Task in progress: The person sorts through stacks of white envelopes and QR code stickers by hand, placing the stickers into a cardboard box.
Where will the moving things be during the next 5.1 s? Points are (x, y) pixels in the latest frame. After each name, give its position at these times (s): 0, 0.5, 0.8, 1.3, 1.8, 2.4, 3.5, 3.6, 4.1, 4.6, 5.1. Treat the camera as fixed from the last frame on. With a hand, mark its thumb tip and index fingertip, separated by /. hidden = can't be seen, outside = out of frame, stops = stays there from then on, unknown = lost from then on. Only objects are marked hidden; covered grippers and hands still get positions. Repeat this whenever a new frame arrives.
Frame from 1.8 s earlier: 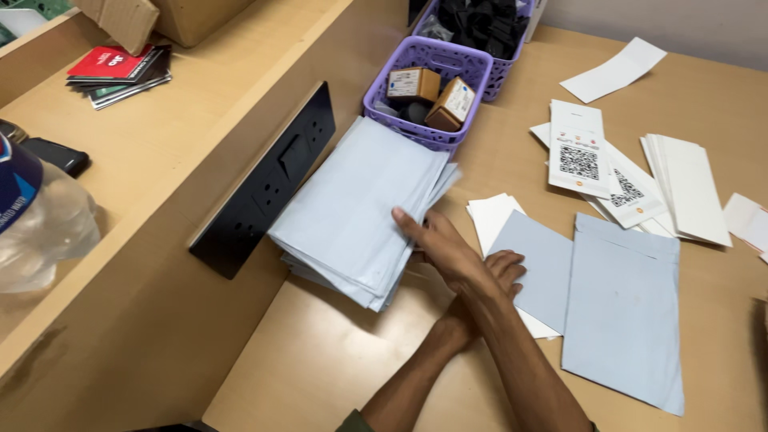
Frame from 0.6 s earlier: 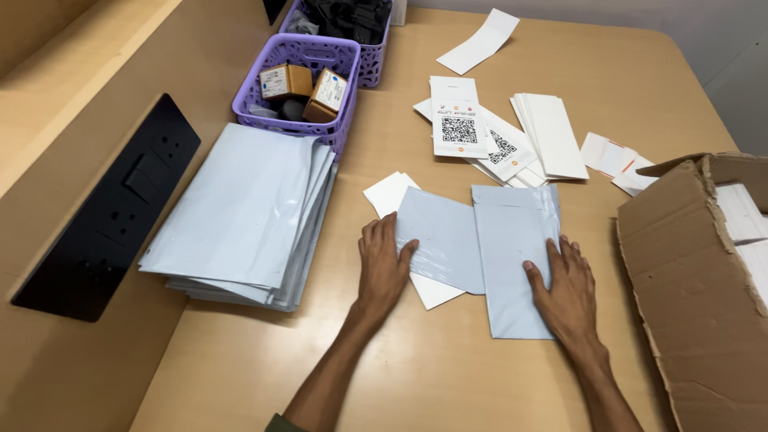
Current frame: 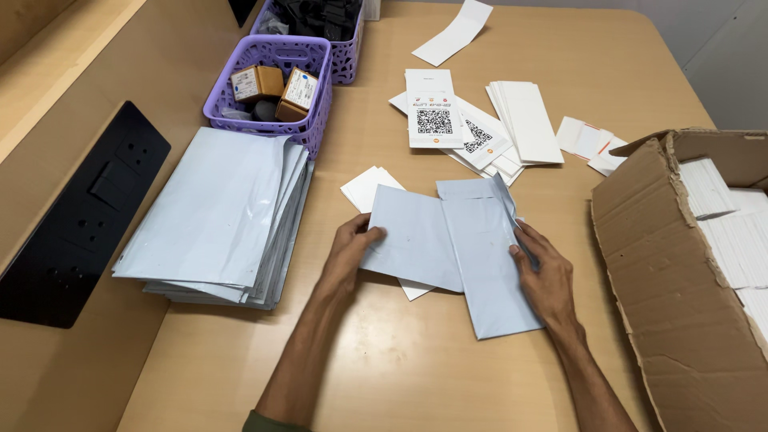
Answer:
pale blue mailer envelope: (412, 238) (400, 219) (397, 222) (506, 250) (474, 260) (510, 227) (457, 243) (421, 221) (207, 200) (195, 211) (206, 204)
pale blue mailer envelope: (490, 257) (529, 286) (541, 270) (489, 321) (493, 332) (521, 329) hidden hidden hidden hidden hidden
stack of long white cards: (366, 192) (366, 192) (366, 192) (366, 192) (366, 192) (366, 192) (366, 192) (366, 192) (366, 192) (366, 192) (397, 231)
left hand: (383, 234)/(385, 219) (353, 201)/(343, 178) (354, 196)/(345, 167) (546, 174)/(526, 144) (456, 236)/(445, 237) (471, 217)/(461, 200) (389, 247)/(392, 230) (391, 255)/(392, 235) (391, 254)/(379, 227) (383, 250)/(374, 227) (368, 242)/(354, 217)
right hand: (514, 249)/(517, 229) (541, 273)/(545, 258) (571, 241)/(569, 236) (534, 257)/(533, 239) (524, 262)/(520, 245) (527, 244)/(527, 234) (473, 262)/(470, 246) (437, 242)/(435, 220) (246, 214)/(257, 190) (219, 226)/(235, 209) (379, 222)/(395, 190)

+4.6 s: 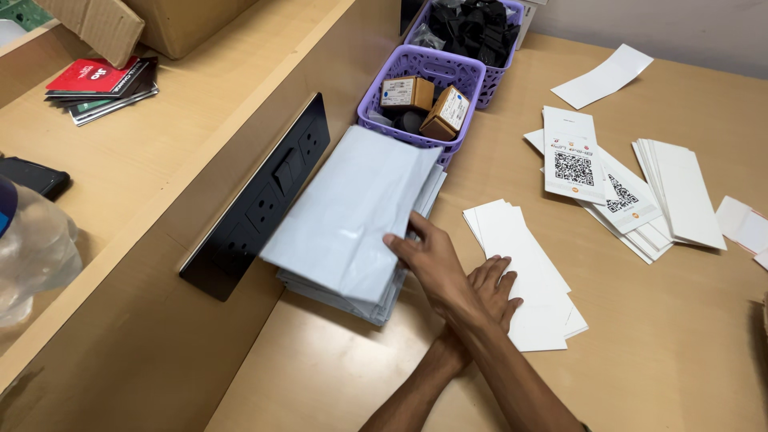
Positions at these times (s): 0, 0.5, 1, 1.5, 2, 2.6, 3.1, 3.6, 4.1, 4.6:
stack of long white cards: (526, 274) (522, 279) (565, 322) (561, 322) (576, 293) (579, 302) (586, 303) stops
left hand: (518, 299)/(508, 272) (501, 286)/(489, 256) (544, 308)/(522, 265) (544, 264)/(538, 235) (546, 262)/(531, 223) (544, 248)/(536, 226) (561, 264)/(544, 233) (557, 266)/(545, 235) (560, 258)/(548, 234) (554, 252)/(545, 230)
right hand: (384, 238)/(390, 222) (518, 269)/(541, 240) (546, 328)/(587, 292) (555, 327)/(589, 293) (595, 283)/(604, 268) (572, 340)/(604, 289) (571, 345)/(604, 286) (574, 344)/(604, 304) (574, 343)/(605, 290) (575, 339)/(606, 297)

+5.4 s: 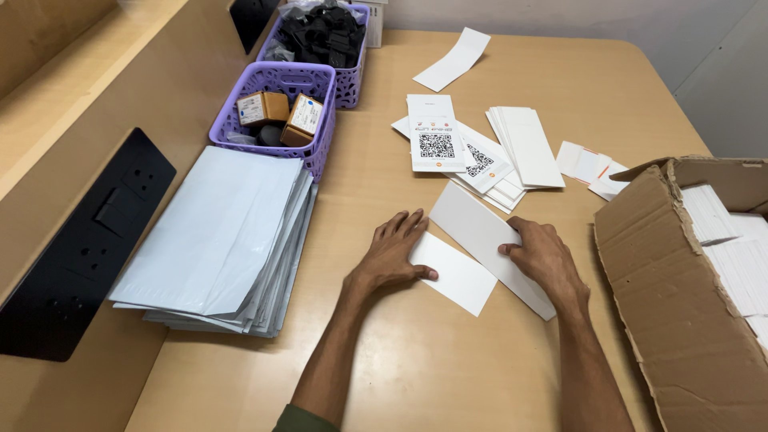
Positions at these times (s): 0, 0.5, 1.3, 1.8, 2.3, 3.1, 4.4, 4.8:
stack of long white cards: (490, 246) (495, 246) (484, 260) (472, 253) (477, 242) (477, 252) outside outside
left hand: (439, 284)/(424, 219) (414, 302)/(411, 242) (434, 239)/(440, 224) (431, 232)/(422, 208) (424, 230)/(420, 220) (431, 221)/(433, 209) outside outside
right hand: (500, 249)/(507, 229) (508, 246)/(517, 223) (485, 242)/(488, 247) (487, 257)/(487, 244) (495, 256)/(474, 224) (494, 250)/(484, 230) outside outside

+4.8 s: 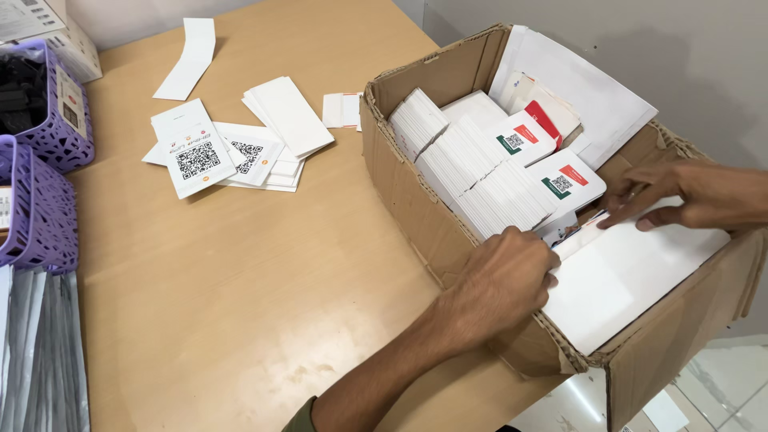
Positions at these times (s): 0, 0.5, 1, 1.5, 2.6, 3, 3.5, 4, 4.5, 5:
stack of long white cards: (624, 274) (547, 290) (547, 290) hidden hidden hidden hidden hidden hidden hidden
stack of long white cards: (289, 116) (289, 116) (289, 116) (280, 109) (217, 179) (206, 183) (222, 178) (211, 182) (243, 234) (250, 282)
QR code sticker card: (192, 148) (192, 148) (192, 148) (192, 148) (192, 148) (192, 148) (192, 148) (152, 145) (139, 157) (177, 196)
pile of QR code sticker cards: (253, 157) (253, 157) (253, 157) (253, 157) (169, 205) (166, 333) stops
small white stickers with orange stripes: (342, 110) (342, 110) (342, 110) (342, 110) (282, 136) (276, 200) (330, 323) stops
curled glossy white paper strip: (190, 59) (190, 59) (190, 59) (190, 59) (190, 59) (190, 59) (174, 52) (198, 69) (234, 100) (251, 137)
left hand: (546, 282)/(540, 279) (530, 298)/(546, 247) (249, 248)/(245, 228) (202, 210)/(189, 198) (228, 197)/(206, 178) (258, 211)/(247, 189) (268, 216)/(260, 197) (257, 209)/(250, 204) (219, 162)/(207, 149) (217, 200)/(204, 180)
right hand: (638, 234)/(602, 227) (568, 301)/(532, 269) (287, 221)/(300, 186) (267, 136)/(281, 105) (274, 151)/(275, 129) (257, 169)/(255, 163) (145, 110)/(146, 87) (216, 113)/(209, 107) (248, 170)/(240, 150) (263, 222)/(257, 195)

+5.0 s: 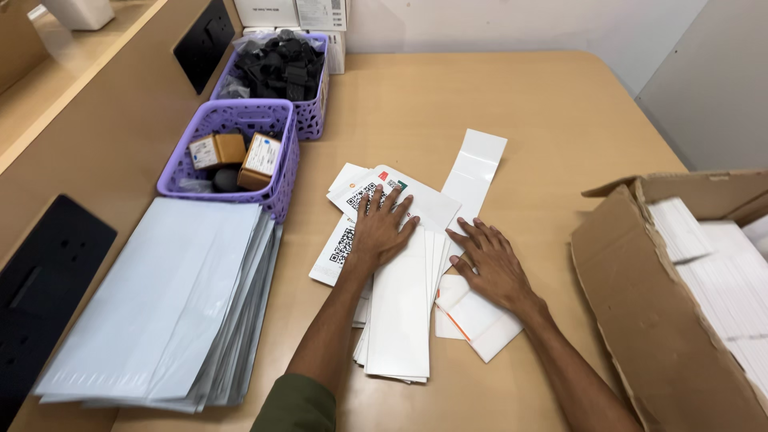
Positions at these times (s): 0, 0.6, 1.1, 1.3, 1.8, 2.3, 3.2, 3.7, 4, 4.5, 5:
stack of long white cards: (402, 300) (395, 377) (400, 374) (401, 377) (408, 351) (435, 297) (434, 292) (434, 286) (442, 259) (409, 270) (436, 287)
QR code sticker card: (394, 204) (390, 279) (389, 289) stops
curled glossy white paper strip: (472, 178) (481, 220) stops
left hand: (416, 219)/(408, 196) (390, 295)/(367, 264) (419, 407)/(363, 345) (415, 417)/(356, 343) (443, 382)/(370, 320) (396, 283)/(371, 240) (396, 274)/(398, 259) (379, 278)/(382, 248) (381, 253)/(352, 224) (414, 277)/(426, 263) (423, 295)/(425, 278)
right hand: (452, 258)/(452, 230) (457, 320)/(455, 289) (459, 321)/(459, 291) (460, 321)/(460, 292) (460, 334)/(437, 310) (477, 317)/(436, 267) (500, 302)/(481, 279) (490, 293)/(477, 271) (488, 284)/(489, 264) (458, 274)/(463, 268) (456, 279)/(460, 267)

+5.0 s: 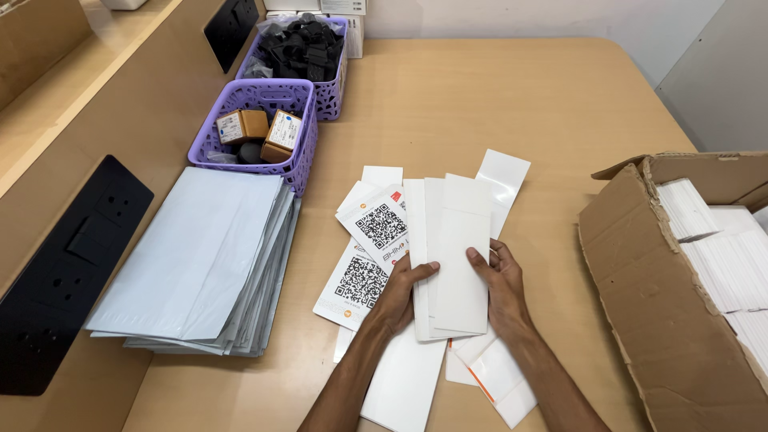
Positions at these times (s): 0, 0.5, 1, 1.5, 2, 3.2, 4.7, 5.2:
stack of long white cards: (449, 257) (457, 250) (449, 255) (450, 255) (448, 253) (475, 242) (476, 232) (454, 241)
left hand: (436, 265)/(439, 251) (436, 266)/(434, 249) (436, 262)/(437, 250) (435, 259)/(439, 249) (436, 257)/(440, 245) (423, 249)/(429, 241) (455, 254)/(445, 230) (388, 227)/(339, 170)
right hand: (469, 252)/(473, 242) (500, 238)/(502, 230) (474, 249)/(470, 242) (473, 250)/(467, 244) (471, 250)/(466, 246) (515, 236)/(507, 232) (462, 271)/(476, 221) (492, 267)/(459, 221)

